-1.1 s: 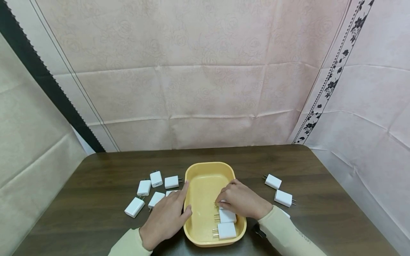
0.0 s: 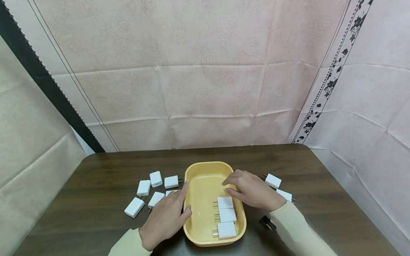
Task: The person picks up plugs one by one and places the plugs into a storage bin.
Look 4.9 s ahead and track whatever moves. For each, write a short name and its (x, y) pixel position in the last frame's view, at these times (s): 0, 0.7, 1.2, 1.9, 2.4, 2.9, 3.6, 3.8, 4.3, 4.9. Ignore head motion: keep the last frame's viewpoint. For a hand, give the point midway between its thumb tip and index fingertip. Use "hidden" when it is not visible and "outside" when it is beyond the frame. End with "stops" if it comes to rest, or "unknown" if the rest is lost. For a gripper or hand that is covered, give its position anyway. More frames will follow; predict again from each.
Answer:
white plug adapter: (273, 181) (273, 181) hidden hidden hidden (264, 183) (261, 182) (260, 181) (255, 179) (250, 178)
right hand: (223, 188) (233, 180) (240, 179) (250, 179) (257, 183) (261, 183) (258, 182) (257, 182) (250, 180) (244, 179)

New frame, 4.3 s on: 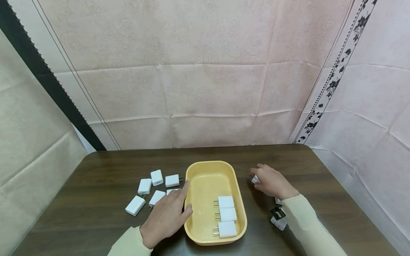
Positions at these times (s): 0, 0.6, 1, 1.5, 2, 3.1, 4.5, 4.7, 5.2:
white plug adapter: (256, 179) (251, 178) (244, 176) (238, 177) (231, 179) (222, 186) (221, 191) stops
right hand: (251, 180) (245, 178) (238, 176) (232, 177) (225, 180) (214, 189) (217, 193) stops

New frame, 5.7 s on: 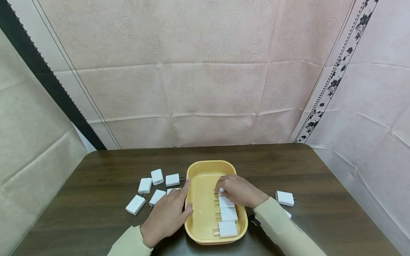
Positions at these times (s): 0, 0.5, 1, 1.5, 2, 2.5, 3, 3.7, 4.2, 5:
right hand: (217, 193) (218, 187) (228, 173) (255, 170) (268, 175) (275, 180) (277, 190) (276, 199) (276, 199) (275, 193)

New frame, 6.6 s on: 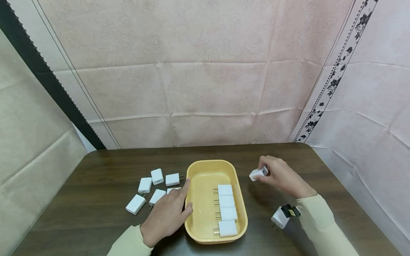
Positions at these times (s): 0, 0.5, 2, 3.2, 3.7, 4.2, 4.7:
white plug adapter: (258, 174) (257, 172) (247, 169) (236, 170) (230, 172) (226, 175) (225, 177)
right hand: (256, 176) (255, 175) (244, 171) (233, 173) (227, 176) (223, 179) (222, 180)

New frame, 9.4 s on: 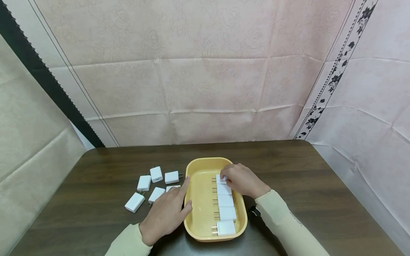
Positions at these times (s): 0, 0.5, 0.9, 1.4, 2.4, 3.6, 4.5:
right hand: (222, 181) (220, 182) (224, 178) (230, 175) (242, 177) (263, 198) (271, 206)

